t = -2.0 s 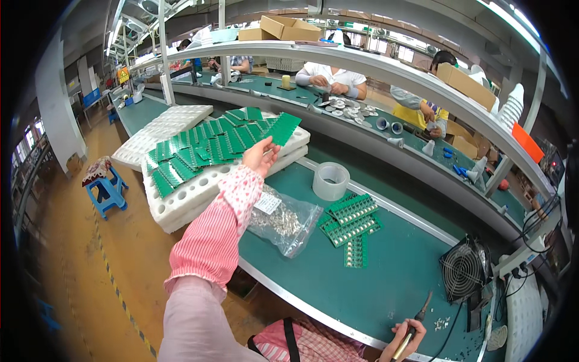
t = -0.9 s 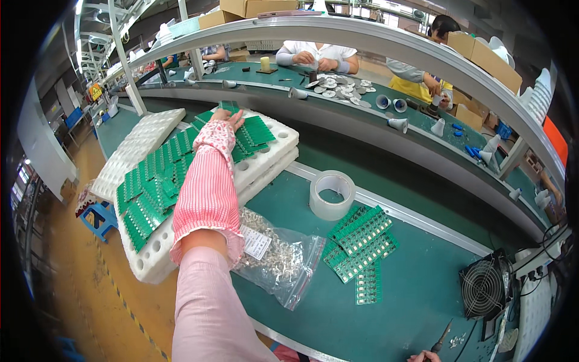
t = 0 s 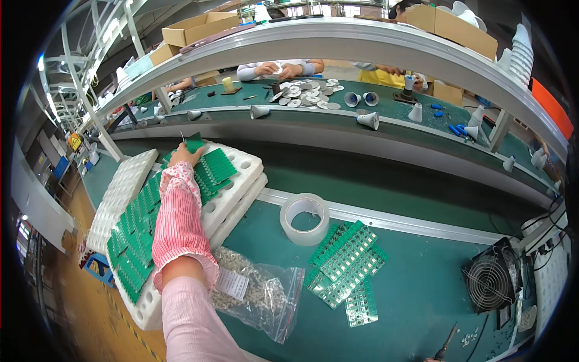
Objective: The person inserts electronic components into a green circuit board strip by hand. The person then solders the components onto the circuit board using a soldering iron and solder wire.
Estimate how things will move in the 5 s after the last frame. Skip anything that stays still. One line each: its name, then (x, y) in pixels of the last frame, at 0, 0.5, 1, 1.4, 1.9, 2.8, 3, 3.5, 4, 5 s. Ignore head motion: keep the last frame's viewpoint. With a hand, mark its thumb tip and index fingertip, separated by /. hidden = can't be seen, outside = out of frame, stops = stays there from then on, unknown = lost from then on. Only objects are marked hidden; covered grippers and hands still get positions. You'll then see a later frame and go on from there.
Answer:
green circuit board strip: (350, 276) (350, 276) (350, 276) (350, 276) (334, 259) (405, 309) (404, 317) (398, 332) (393, 337) (393, 339)
soldering iron: (441, 352) (439, 352) outside outside (519, 338) (519, 310) stops
thin solder wire: (183, 138) (179, 140) (138, 154) (270, 251) (308, 284) (364, 326) (354, 328) (361, 330) (364, 328) (366, 330)
small metal component: hidden hidden hidden hidden hidden hidden (444, 329) (428, 318) (428, 319) hidden
left hand: (203, 150)/(184, 147) (200, 151)/(179, 152) (186, 130)/(171, 137) (341, 255)/(331, 239) (339, 249)/(327, 214) (412, 319)/(410, 306) (414, 331)/(416, 307) (417, 332)/(419, 316) (417, 336)/(416, 325) (415, 336)/(415, 328)
right hand: outside/(432, 357) outside outside outside (517, 329)/(515, 325) (454, 332)/(457, 331) (445, 332)/(447, 329) (433, 321)/(429, 319) (432, 323)/(430, 321) (462, 351)/(474, 345)

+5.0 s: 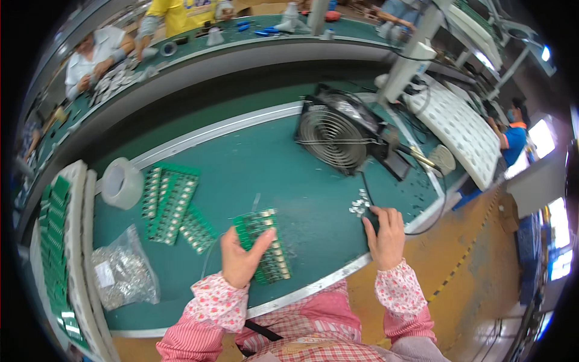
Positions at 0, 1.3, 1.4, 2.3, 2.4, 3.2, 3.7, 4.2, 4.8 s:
small metal component: hidden (302, 225) (302, 226) (278, 223) (278, 224) hidden hidden hidden hidden
small metal component: hidden hidden hidden hidden hidden hidden (314, 205) (283, 222) (268, 226)
left hand: (271, 233)/(267, 224) (269, 233)/(266, 226) (269, 232)/(266, 225) (275, 234)/(268, 227) (274, 235)/(268, 228) (274, 235)/(265, 225) (273, 233)/(266, 222) (267, 230)/(261, 220) (266, 234)/(255, 222)
right hand: (368, 221)/(376, 209) (310, 228)/(312, 223) (309, 229)/(311, 224) (282, 224)/(282, 225) (281, 224)/(282, 225) (352, 195)/(357, 191) (318, 203)/(311, 202) (290, 218)/(288, 216) (273, 225)/(273, 225)

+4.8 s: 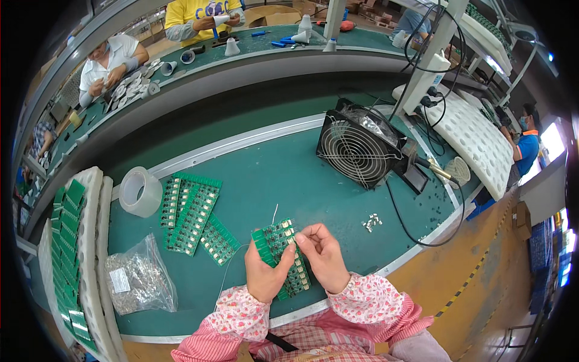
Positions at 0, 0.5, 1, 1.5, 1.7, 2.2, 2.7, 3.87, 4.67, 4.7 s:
green circuit board strip: (282, 259) (279, 249) (285, 248) (286, 244) (287, 246) (284, 244) (282, 246) (284, 248) (281, 245) (280, 245)
small metal component: hidden hidden (353, 223) (319, 228) (320, 230) (324, 228) (298, 231) (297, 230) hidden hidden
left hand: (292, 246)/(282, 234) (287, 242)/(277, 228) (295, 243)/(291, 234) (296, 239)/(294, 230) (296, 238)/(295, 230) (294, 236)/(294, 229) (292, 239)/(290, 231) (298, 247)/(292, 232) (290, 246)/(284, 232) (290, 246)/(284, 232)
right hand: (299, 237)/(299, 237) (333, 233)/(340, 224) (358, 228)/(362, 224) (323, 231)/(327, 224) (327, 231)/(328, 228) (329, 231)/(330, 225) (302, 231)/(303, 232) (300, 233)/(304, 232) (376, 219)/(378, 216) (376, 218)/(378, 216)

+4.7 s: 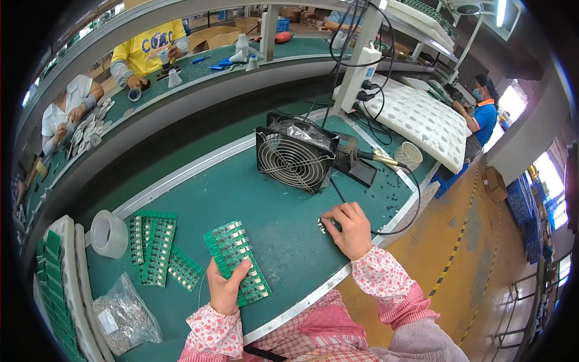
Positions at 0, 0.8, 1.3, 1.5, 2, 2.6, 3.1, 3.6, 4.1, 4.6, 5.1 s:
small metal component: hidden hidden hidden hidden hidden hidden (278, 243) (267, 251) (261, 257) stops
left hand: (246, 263)/(239, 251) (252, 261)/(245, 253) (253, 263)/(244, 252) (254, 264)/(243, 252) (253, 266)/(238, 247) (259, 264)/(249, 249) (261, 266)/(250, 249) (253, 260)/(243, 246) (258, 266)/(246, 252) (263, 267)/(250, 251) (264, 270)/(251, 254)
right hand: (328, 220)/(329, 217) (260, 253)/(260, 255) (260, 254)/(260, 255) (258, 257)/(261, 255) (273, 248)/(277, 240) (320, 218)/(326, 216) (281, 246)/(281, 239) (272, 249)/(274, 248) (265, 256)/(267, 257) (266, 258)/(270, 258) (269, 262)/(266, 257)

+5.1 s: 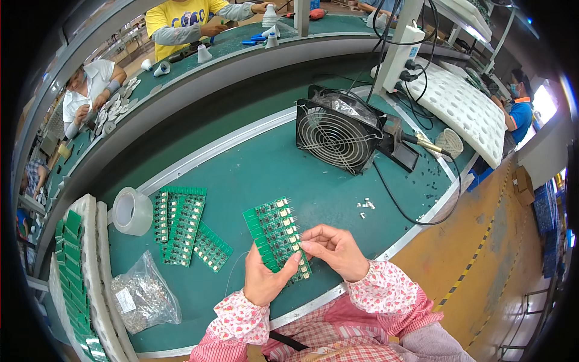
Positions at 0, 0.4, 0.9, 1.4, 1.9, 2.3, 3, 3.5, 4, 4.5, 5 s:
green circuit board strip: (278, 241) (281, 238) (271, 233) (270, 232) (270, 230) (270, 232) (270, 234) (264, 227) (268, 228) (261, 226) (255, 225)
small metal component: hidden hidden hidden (322, 229) (300, 238) (297, 238) (296, 240) hidden hidden hidden hidden
small metal component: hidden hidden hidden hidden hidden hidden hidden hidden (360, 213) (311, 227) (290, 238)
left hand: (298, 254)/(285, 236) (304, 260)/(289, 235) (291, 249)/(281, 233) (294, 248)/(284, 232) (296, 248)/(285, 233) (297, 252)/(286, 236) (299, 257)/(288, 239) (290, 250)/(278, 233) (296, 250)/(285, 232) (289, 247)/(278, 231) (286, 246)/(276, 235)
right hand: (304, 246)/(301, 240) (314, 241)/(314, 233) (369, 197)/(375, 195) (330, 231)/(330, 226) (305, 238)/(303, 238) (302, 239)/(302, 239) (298, 244)/(303, 239) (354, 225)/(361, 216) (361, 219)/(365, 214) (316, 228)/(315, 222) (294, 237)/(293, 236)

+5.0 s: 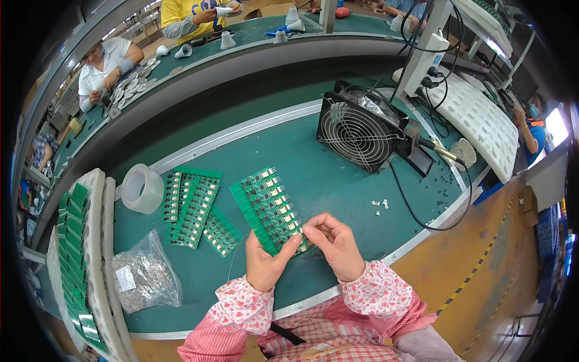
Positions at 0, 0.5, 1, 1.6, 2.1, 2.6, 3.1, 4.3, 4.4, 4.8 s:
small metal component: hidden hidden hidden hidden (326, 224) (303, 233) (303, 231) hidden hidden hidden
small metal component: hidden hidden hidden hidden hidden hidden hidden (363, 214) (359, 213) (337, 234)
left hand: (298, 237)/(289, 225) (299, 241)/(288, 227) (301, 241)/(288, 223) (307, 241)/(296, 222) (296, 233)/(283, 214) unknown
right hand: (307, 229)/(306, 228) (305, 236)/(306, 232) (329, 227)/(339, 218) (375, 207)/(379, 204) (335, 225)/(338, 221) (309, 235)/(310, 233) (307, 232)/(308, 231) (370, 217)/(374, 214) (366, 217)/(370, 214) (343, 237)/(342, 236)

